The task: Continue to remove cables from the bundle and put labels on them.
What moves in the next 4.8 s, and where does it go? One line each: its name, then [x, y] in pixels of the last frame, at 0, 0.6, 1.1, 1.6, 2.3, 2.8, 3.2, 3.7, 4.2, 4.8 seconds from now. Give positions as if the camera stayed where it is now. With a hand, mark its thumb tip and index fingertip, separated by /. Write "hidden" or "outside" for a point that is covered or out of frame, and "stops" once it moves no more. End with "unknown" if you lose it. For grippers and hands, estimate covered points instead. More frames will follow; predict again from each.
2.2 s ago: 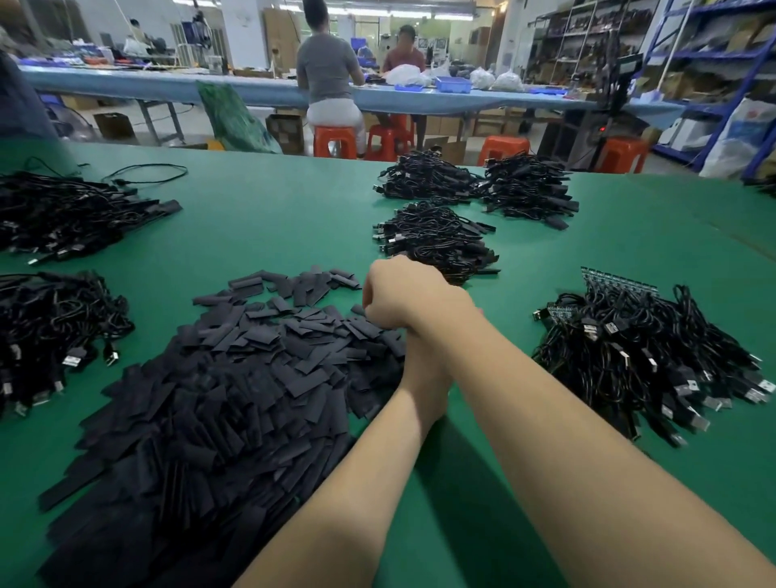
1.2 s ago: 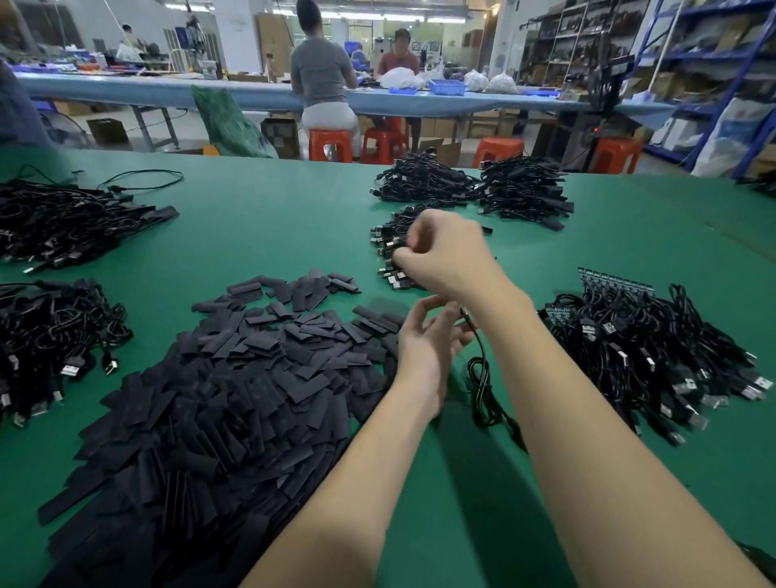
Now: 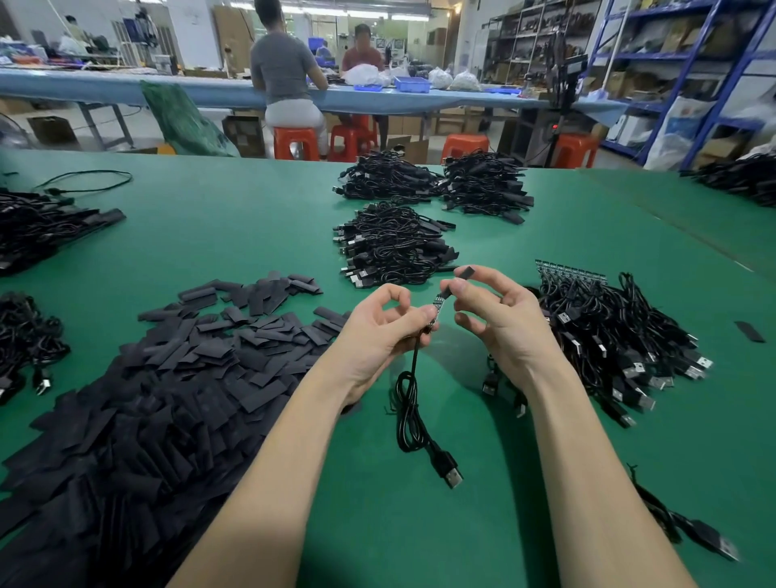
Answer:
coiled black USB cable: [410, 410] [398, 410] [400, 412] [409, 403] [387, 379] [387, 376] [386, 375] [384, 374] [391, 370] [394, 369]
flat black label sleeve: [457, 281] [460, 304] [450, 305] [450, 296] [456, 298] [459, 296] [459, 297] [455, 297] [441, 288] [442, 289]
left hand: [433, 314]/[409, 307] [436, 334]/[411, 320] [428, 328]/[400, 316] [431, 313]/[418, 311] [432, 322]/[437, 312] [435, 320]/[441, 310] [433, 320]/[439, 308] [432, 321]/[436, 308] [429, 316]/[423, 307] [429, 312]/[423, 306]
right hand: [450, 286]/[455, 275] [458, 307]/[451, 296] [446, 314]/[447, 296] [446, 302]/[446, 289] [452, 301]/[446, 294] [455, 298]/[451, 289] [453, 301]/[449, 290] [447, 302]/[439, 295] [441, 288]/[440, 271] [440, 287]/[440, 271]

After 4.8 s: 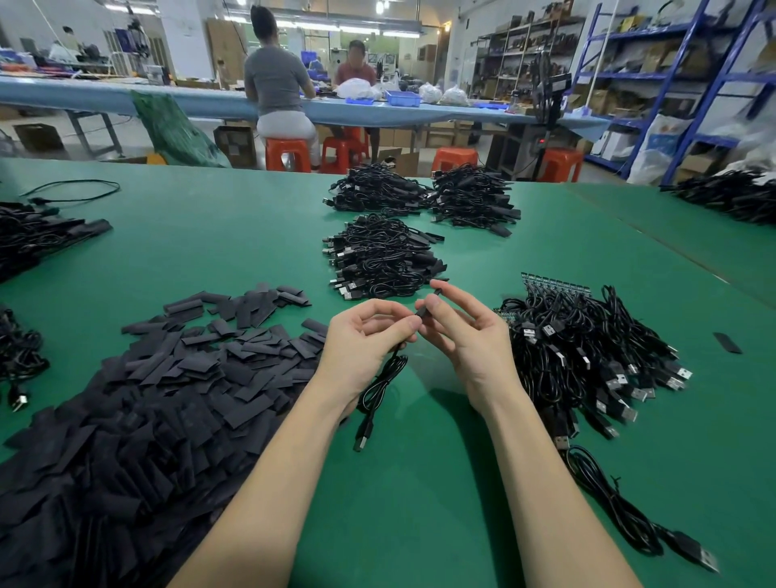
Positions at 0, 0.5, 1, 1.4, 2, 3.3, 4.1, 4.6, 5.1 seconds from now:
coiled black USB cable: [381, 382] [383, 378] [404, 281] [411, 255] [413, 259] hidden hidden hidden hidden
flat black label sleeve: [429, 302] [443, 290] [453, 250] hidden hidden hidden hidden hidden hidden
bundle of USB cables on a circuit board strip: [564, 323] [564, 323] [564, 323] [564, 323] [564, 323] [591, 289] [463, 304] [396, 377] [405, 381]
left hand: [417, 325]/[410, 319] [424, 339]/[406, 318] [396, 301]/[397, 292] [393, 256]/[394, 253] [406, 293]/[399, 266] [549, 241]/[544, 253] [394, 247]/[394, 252] [357, 309]/[356, 315] [425, 265]/[416, 272]
right hand: [426, 301]/[427, 285] [445, 284]/[451, 275] [460, 290]/[475, 289] [432, 313]/[428, 316] [434, 317]/[430, 319] [565, 300]/[563, 311] [553, 216]/[512, 243] [431, 304]/[430, 318] [441, 300]/[439, 307]

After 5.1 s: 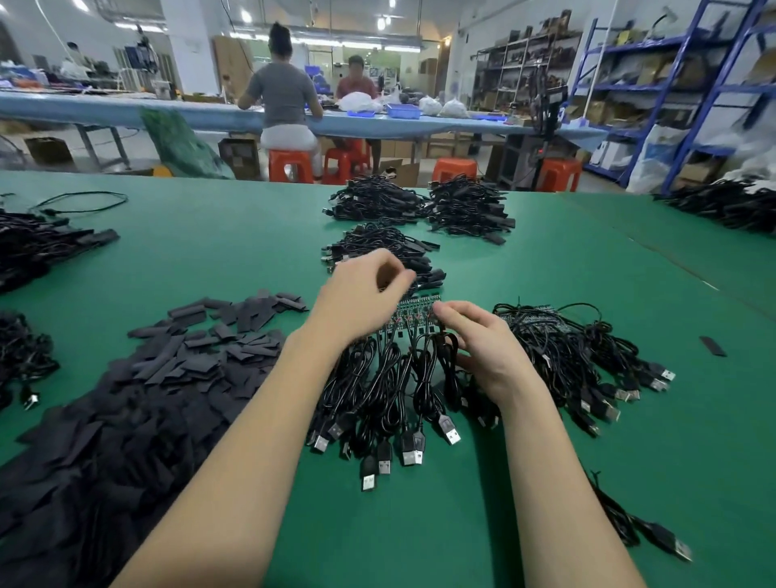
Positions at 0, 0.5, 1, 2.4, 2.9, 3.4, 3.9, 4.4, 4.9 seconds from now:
bundle of USB cables on a circuit board strip: [388, 376] [389, 386] [388, 402] stops
coiled black USB cable: [451, 370] [457, 378] [478, 349] hidden hidden hidden [401, 369] [394, 369] [394, 369]
left hand: [414, 271]/[406, 277] [433, 312]/[434, 312] [431, 332]/[432, 328] unknown
right hand: [430, 304]/[428, 311] [430, 317]/[427, 318] [466, 291]/[464, 302] [317, 314]/[313, 314] [308, 326]/[308, 320] [340, 263]/[355, 263] [421, 322]/[423, 336] [440, 294]/[435, 284] [433, 292]/[432, 278]

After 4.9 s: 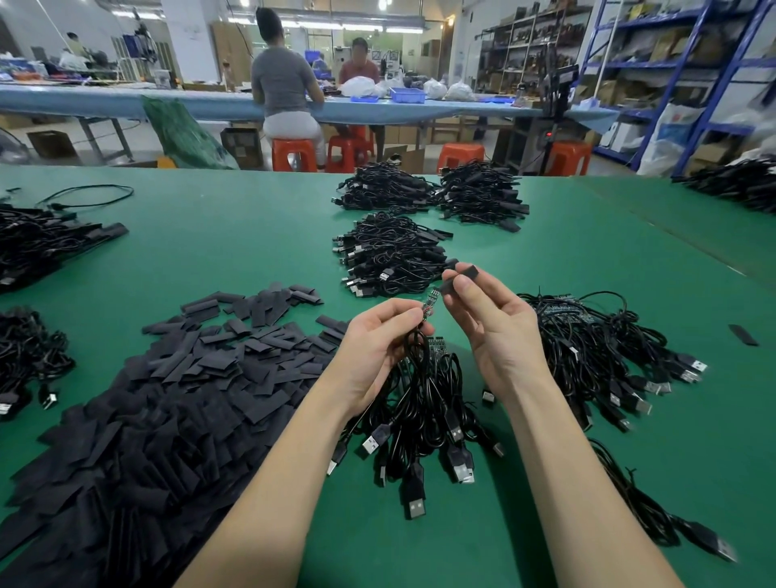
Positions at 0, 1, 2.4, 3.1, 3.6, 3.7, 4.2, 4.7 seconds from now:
coiled black USB cable: [417, 364] [406, 367] [380, 369] stops
flat black label sleeve: [460, 279] [449, 299] [463, 286] [454, 294] [465, 298] [464, 297] [458, 299] [445, 288]
left hand: [419, 314]/[427, 311] [426, 323]/[432, 319] [434, 305]/[435, 300] [432, 311]/[433, 306] [435, 317]/[436, 312] [435, 317]/[436, 310] [437, 313]/[434, 307] [431, 309]/[429, 300]
right hand: [458, 284]/[455, 268] [453, 305]/[441, 287] [455, 287]/[449, 279] [447, 298]/[440, 290] [457, 305]/[451, 292] [455, 303]/[450, 293] [448, 301]/[442, 294] [443, 290]/[449, 268]

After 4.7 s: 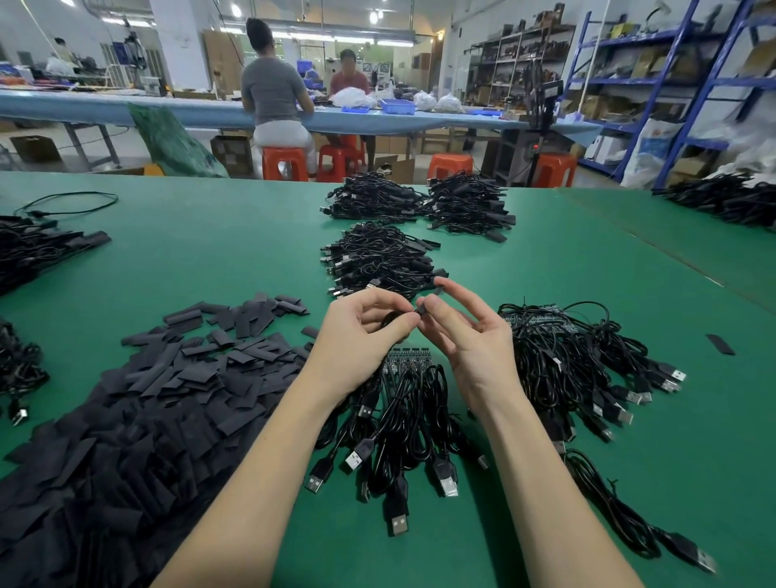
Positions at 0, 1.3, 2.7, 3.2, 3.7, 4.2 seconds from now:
bundle of USB cables on a circuit board strip: [396, 412] [396, 412] [387, 415] [386, 414] [388, 420] [396, 455]
coiled black USB cable: [364, 386] [417, 246] hidden hidden hidden hidden
flat black label sleeve: [429, 299] [450, 245] hidden hidden hidden hidden
coiled black USB cable: hidden hidden [441, 409] [448, 403] [475, 382] [450, 346]
left hand: [416, 321]/[413, 311] [411, 243]/[414, 236] [420, 335]/[415, 333] [426, 332]/[428, 331] [430, 334]/[429, 334] [433, 292]/[440, 301]
right hand: [427, 302]/[433, 280] [430, 310]/[432, 315] [421, 331]/[424, 340] [429, 330]/[424, 340] [453, 314]/[457, 320] [448, 284]/[450, 291]

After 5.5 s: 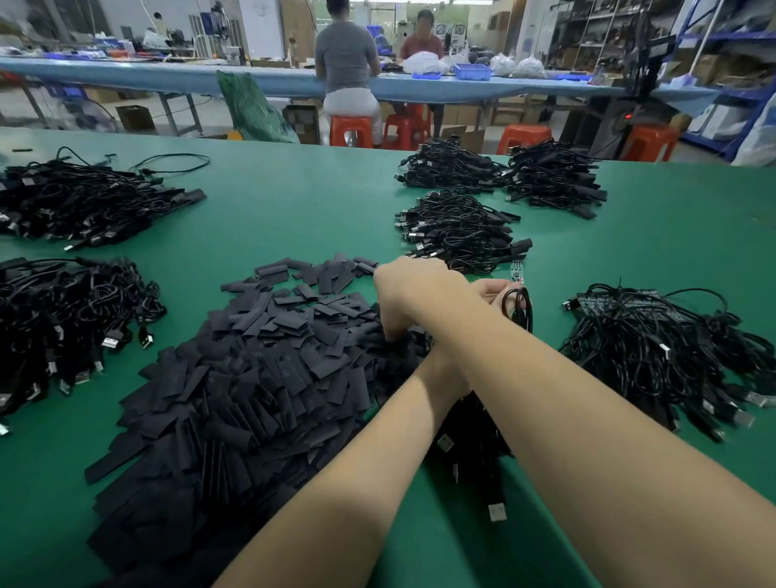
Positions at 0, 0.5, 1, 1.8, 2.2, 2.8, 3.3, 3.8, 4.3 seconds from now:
coiled black USB cable: hidden hidden [515, 349] [512, 351] [505, 361] [493, 346] [488, 333] [488, 336] [488, 329]
flat black label sleeve: hidden hidden hidden [575, 257] [573, 267] [555, 274] [566, 270] [557, 278] [540, 262]

